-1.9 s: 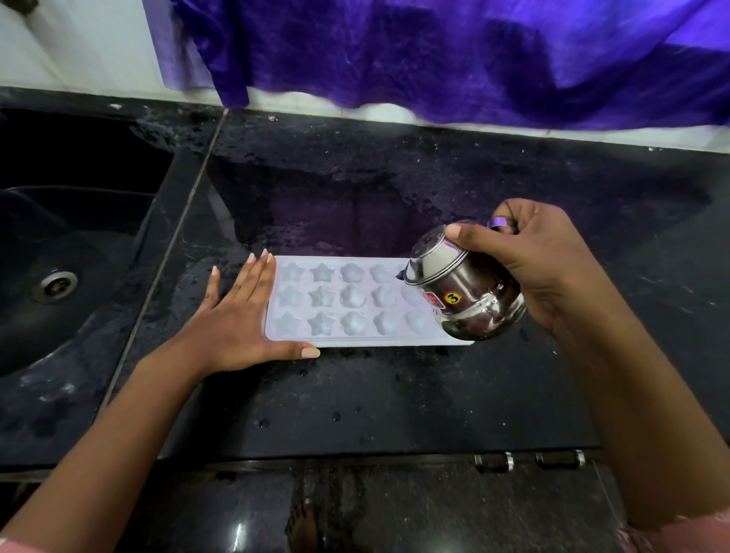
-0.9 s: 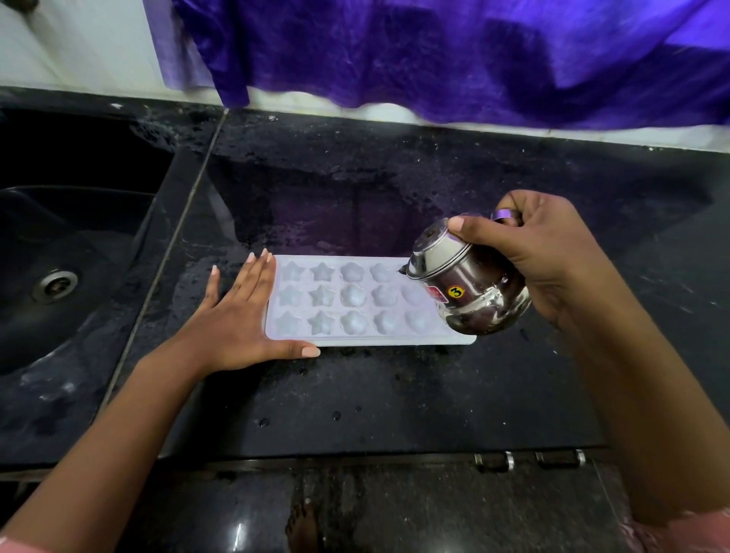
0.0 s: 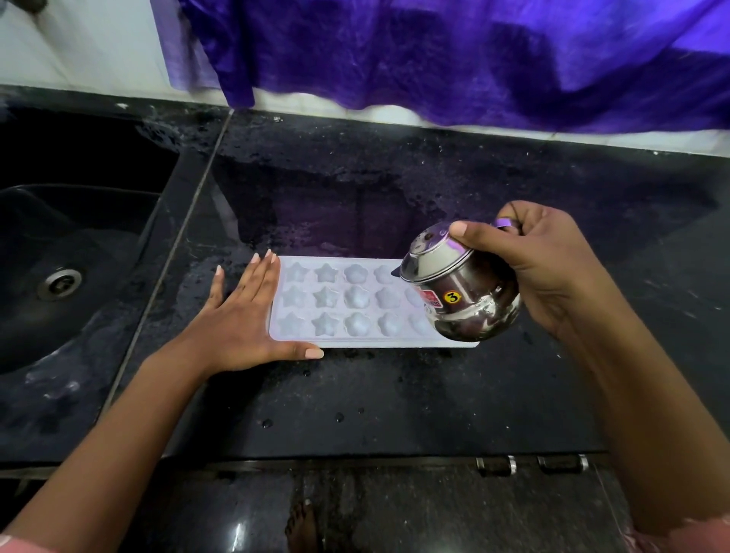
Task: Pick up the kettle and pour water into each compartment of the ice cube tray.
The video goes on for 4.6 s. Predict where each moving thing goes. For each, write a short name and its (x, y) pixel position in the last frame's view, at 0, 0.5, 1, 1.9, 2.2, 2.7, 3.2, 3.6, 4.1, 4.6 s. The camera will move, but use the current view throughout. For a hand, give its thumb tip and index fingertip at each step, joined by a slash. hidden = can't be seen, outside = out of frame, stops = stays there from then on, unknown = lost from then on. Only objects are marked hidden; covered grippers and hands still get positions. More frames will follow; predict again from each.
small steel kettle: (461, 283) (437, 282) (434, 279) (435, 272) (434, 270) (432, 273) (418, 269) (397, 272) (394, 271) (393, 268)
right hand: (451, 223)/(512, 230) (416, 226)/(475, 232) (410, 223)/(470, 226) (409, 215)/(471, 217) (407, 213)/(469, 215) (412, 214)/(472, 220) (403, 210)/(462, 215) (372, 217)/(432, 218) (365, 218)/(422, 215) (362, 216)/(422, 212)

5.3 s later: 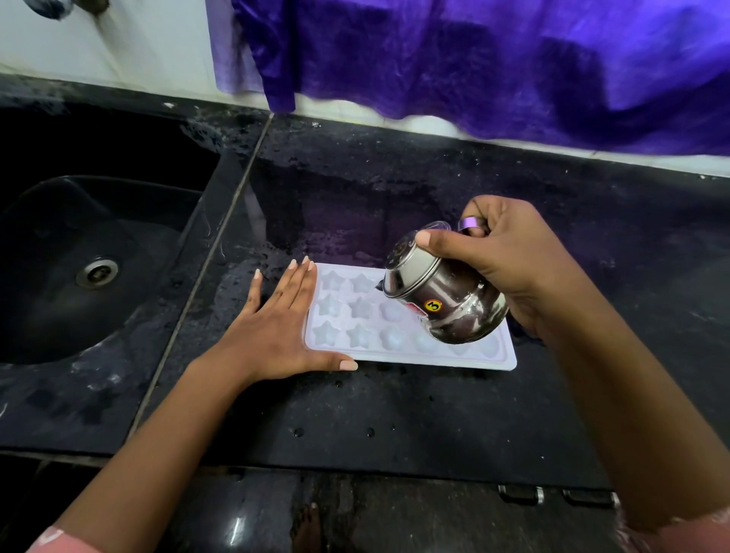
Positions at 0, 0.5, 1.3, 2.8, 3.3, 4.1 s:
small steel kettle: (445, 286) (439, 285) (410, 289) (401, 273) (401, 281) (401, 310)
right hand: (416, 232)/(480, 233) (425, 227)/(488, 234) (382, 234)/(442, 234) (369, 221)/(430, 218) (378, 227)/(439, 228) (365, 261)/(428, 254)

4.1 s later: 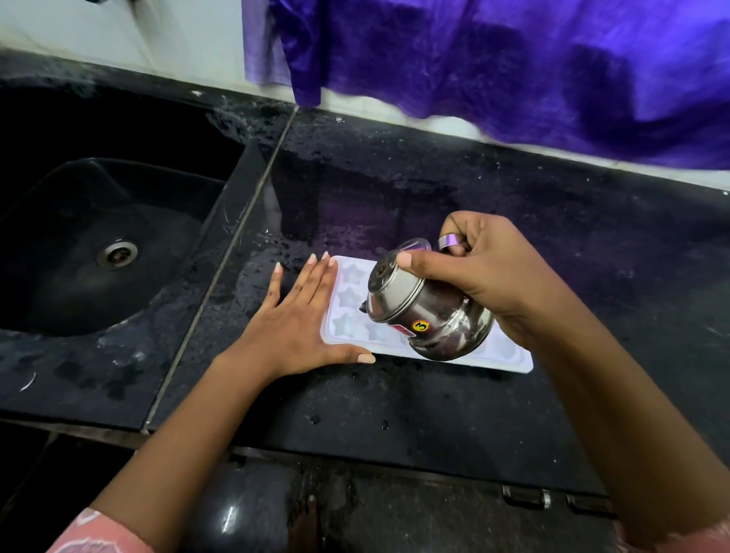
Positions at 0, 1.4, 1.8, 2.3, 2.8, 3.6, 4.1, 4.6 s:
small steel kettle: (430, 304) (426, 305) (439, 307) (466, 320) (478, 318) (478, 315) (483, 316) (507, 326)
right hand: (396, 254)/(461, 251) (394, 254)/(459, 250) (417, 257)/(481, 257) (433, 271)/(499, 270) (442, 266)/(511, 265) (442, 262)/(512, 262) (457, 263)/(524, 265) (475, 271)/(545, 275)

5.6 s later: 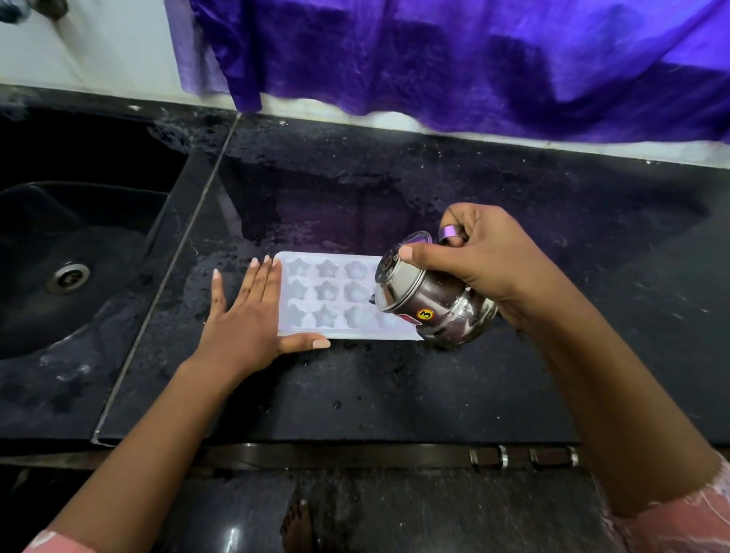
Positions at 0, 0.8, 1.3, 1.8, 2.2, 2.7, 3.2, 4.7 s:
small steel kettle: (435, 293) (436, 288) (437, 292) (457, 296) (463, 297) (469, 296) (471, 293) (488, 302)
right hand: (397, 249)/(458, 241) (398, 243)/(460, 237) (408, 243)/(469, 241) (429, 250)/(487, 247) (429, 252)/(487, 248) (433, 248)/(492, 244) (435, 246)/(495, 240) (460, 254)/(518, 254)

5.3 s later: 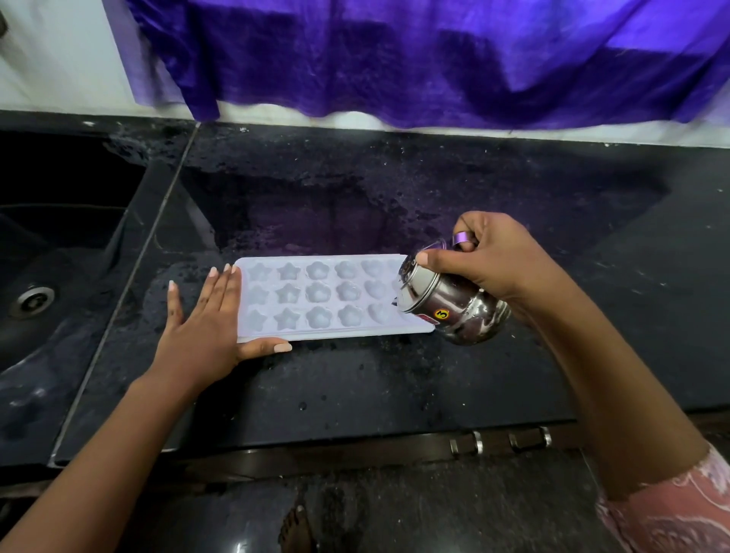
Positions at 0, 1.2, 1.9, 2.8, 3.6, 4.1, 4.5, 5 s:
small steel kettle: (451, 295) (453, 285) (455, 286) (479, 297) (484, 289) (486, 284) (482, 283) (447, 280)
left hand: (286, 343)/(236, 259) (288, 344)/(235, 259) (288, 343)/(235, 261) (287, 344)/(236, 263) (289, 344)/(235, 263) (290, 345)/(236, 263) (287, 344)/(235, 261) (294, 329)/(238, 286)
right hand: (417, 253)/(468, 246) (417, 243)/(471, 234) (428, 237)/(484, 234) (443, 252)/(500, 243) (448, 241)/(503, 234) (448, 233)/(506, 229) (451, 234)/(506, 230) (446, 239)/(499, 250)

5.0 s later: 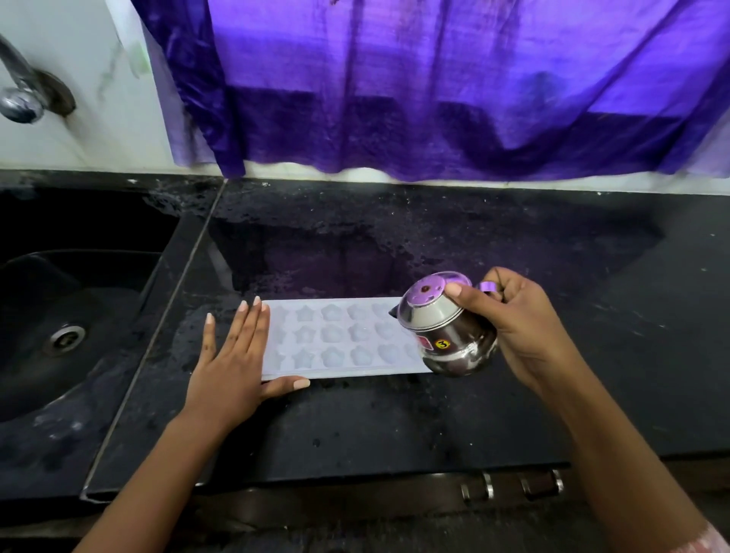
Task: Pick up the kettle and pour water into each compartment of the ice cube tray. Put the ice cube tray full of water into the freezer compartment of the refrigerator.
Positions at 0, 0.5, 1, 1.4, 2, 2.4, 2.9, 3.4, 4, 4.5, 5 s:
small steel kettle: (448, 324) (381, 331) (353, 313) (347, 290) (341, 254) (347, 246) (341, 238) stops
left hand: (309, 368)/(258, 327) (375, 366)/(363, 298) (349, 336)/(310, 271) (340, 303)/(285, 248) (320, 236)/(297, 217) (304, 230)/(311, 238) (339, 223)/(314, 209) (342, 231)/(313, 205) (329, 260)/(308, 235) (322, 307)/(300, 298) (330, 398)/(288, 342)
right hand: (447, 288)/(494, 297) (397, 291)/(435, 309) (391, 279)/(385, 297) (384, 266)/(396, 241) (383, 217)/(387, 205) (379, 205)/(384, 201) (357, 229)/(377, 200) (358, 231)/(360, 209) (360, 249)/(379, 231) (370, 300)/(387, 295) (382, 397)/(397, 325)

